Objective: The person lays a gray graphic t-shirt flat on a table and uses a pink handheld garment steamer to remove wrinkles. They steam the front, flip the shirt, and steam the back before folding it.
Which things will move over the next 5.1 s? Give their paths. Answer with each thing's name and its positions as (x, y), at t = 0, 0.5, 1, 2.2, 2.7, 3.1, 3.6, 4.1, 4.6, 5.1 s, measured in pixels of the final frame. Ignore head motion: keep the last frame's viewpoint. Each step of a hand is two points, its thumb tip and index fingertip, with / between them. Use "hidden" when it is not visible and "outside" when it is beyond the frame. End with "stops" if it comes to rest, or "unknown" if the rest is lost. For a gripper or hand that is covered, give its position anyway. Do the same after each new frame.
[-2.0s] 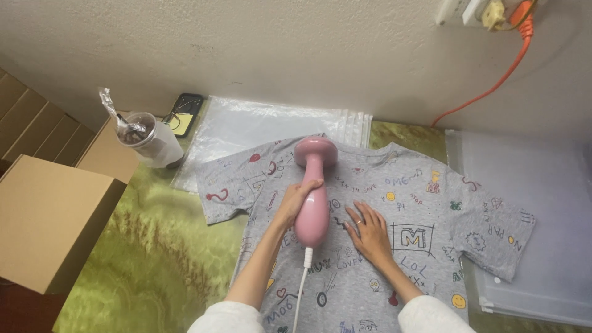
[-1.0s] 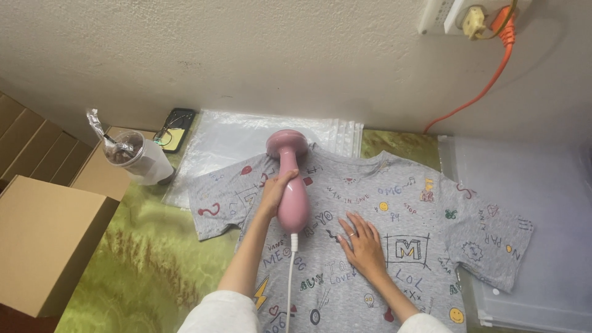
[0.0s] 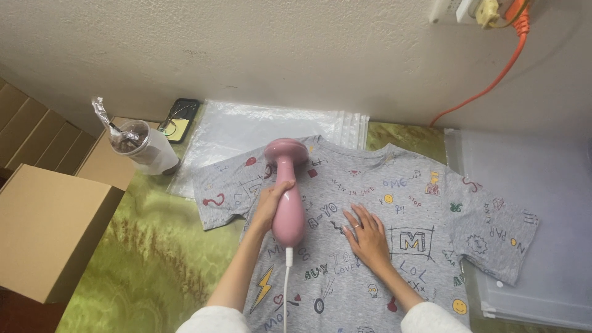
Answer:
pink handheld garment steamer: (287, 190) (286, 179) (279, 270) outside outside outside outside outside outside outside
left hand: (299, 183)/(296, 196) (302, 173)/(297, 180) (292, 271)/(293, 270) outside/(319, 328) outside outside outside outside outside outside
right hand: (344, 229)/(342, 213) (343, 229)/(342, 212) (338, 288)/(335, 267) (391, 328)/(393, 305) outside/(444, 316) outside/(445, 323) outside outside outside outside

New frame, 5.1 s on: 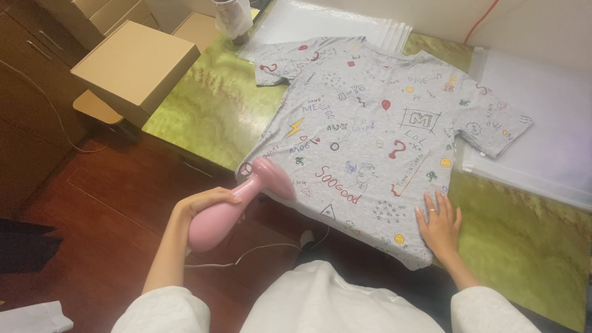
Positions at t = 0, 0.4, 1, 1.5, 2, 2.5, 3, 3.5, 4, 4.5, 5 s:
pink handheld garment steamer: (238, 199) (249, 191) (248, 176) (276, 136) (273, 142) (288, 99) (287, 82) (313, 53) (324, 38) (279, 96) (247, 141)
left hand: (257, 214)/(251, 208) (257, 194)/(260, 197) (259, 177)/(263, 182) (291, 128)/(282, 136) (288, 141)/(290, 150) (305, 93)/(302, 106) (297, 75)/(299, 89) (324, 46)/(321, 62) (333, 30)/(329, 47) (288, 92)/(289, 105) (256, 141)/(259, 150)
right hand: (417, 210)/(425, 195) (366, 200)/(366, 182) (365, 200)/(367, 184) (364, 200)/(367, 188) (335, 172)/(334, 161) (334, 152)/(333, 148) (348, 123)/(347, 111) (355, 101)/(356, 91) (354, 102)/(355, 88) (342, 131)/(342, 121) (330, 156)/(328, 147)

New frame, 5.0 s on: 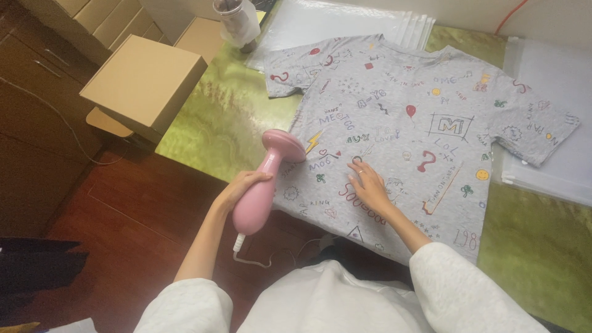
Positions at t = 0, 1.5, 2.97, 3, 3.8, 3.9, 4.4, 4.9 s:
pink handheld garment steamer: (265, 179) (227, 154) (303, 42) (302, 41) (248, 74) (255, 72) (286, 53) (255, 74)
left hand: (276, 181)/(277, 184) (231, 155)/(241, 158) (310, 27)/(310, 45) (308, 25)/(309, 43) (250, 58)/(255, 76) (256, 56)/(261, 74) (288, 35)/(289, 52) (255, 57)/(260, 73)
right hand: (351, 177)/(347, 165) (336, 157)/(330, 150) (322, 114)/(322, 102) stops

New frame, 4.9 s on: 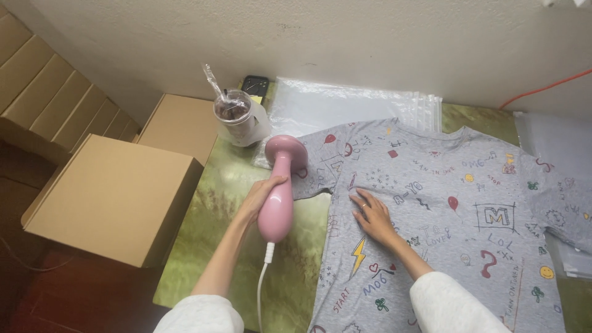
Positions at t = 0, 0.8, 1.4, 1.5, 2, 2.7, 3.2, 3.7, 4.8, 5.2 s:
pink handheld garment steamer: (279, 186) (246, 224) (254, 235) (256, 237) stops
left hand: (289, 180)/(287, 185) (259, 237)/(242, 234) (270, 248)/(246, 244) (274, 245)/(247, 228) (308, 310)/(298, 305) (312, 321)/(309, 320) (316, 297)/(308, 297) (302, 274)/(300, 280) (383, 253)/(385, 247) (408, 277)/(400, 254)
right hand: (354, 214)/(348, 198) (356, 227)/(352, 214) (443, 290)/(442, 275) (466, 310)/(465, 296) outside outside outside outside (456, 271)/(454, 260) (482, 287)/(499, 267)

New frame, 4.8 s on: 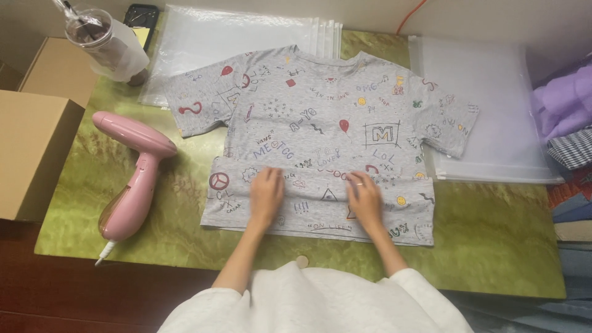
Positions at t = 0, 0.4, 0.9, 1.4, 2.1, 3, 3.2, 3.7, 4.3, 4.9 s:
pink handheld garment steamer: (142, 175) (142, 175) (142, 175) (142, 175) (137, 173) (288, 166) (304, 174) (395, 206) (337, 194) (258, 177)
left hand: (281, 178)/(283, 173) (299, 195)/(295, 176) (277, 177)/(269, 161) (235, 177)/(224, 164) (158, 174)/(131, 172) (294, 139)/(279, 136) (289, 146)/(294, 141) (231, 181)/(225, 165) (218, 183)/(213, 169) (201, 180)/(201, 170)
right hand: (347, 186)/(346, 177) (365, 195)/(381, 177) (343, 195)/(348, 177) (394, 193)/(408, 181) (391, 192)/(406, 180) (276, 174)/(293, 148) (283, 183)/(302, 151) (392, 228)/(391, 191) (336, 208)/(332, 177) (260, 196)/(255, 167)

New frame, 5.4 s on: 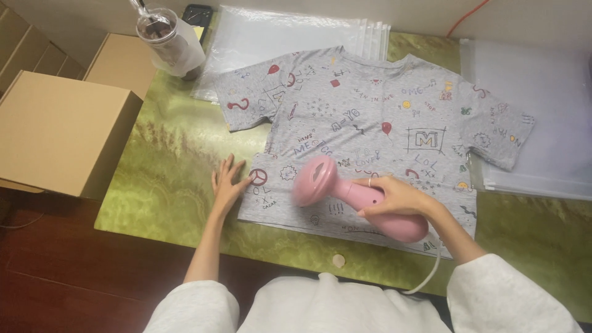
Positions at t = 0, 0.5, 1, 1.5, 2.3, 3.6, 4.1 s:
pink handheld garment steamer: (360, 197) (310, 211) (321, 211) (406, 229) (418, 204) (523, 250) (510, 251)
left hand: (253, 178)/(246, 162) (244, 175)/(246, 165) (264, 181)/(245, 162) (263, 181)/(242, 160) (308, 176)/(303, 159) stops
right hand: (360, 218)/(352, 184) (307, 230)/(298, 201) (314, 231)/(305, 199) (402, 248)/(393, 212) (408, 217)/(402, 187) (511, 264)/(498, 231) (493, 267)/(485, 230)

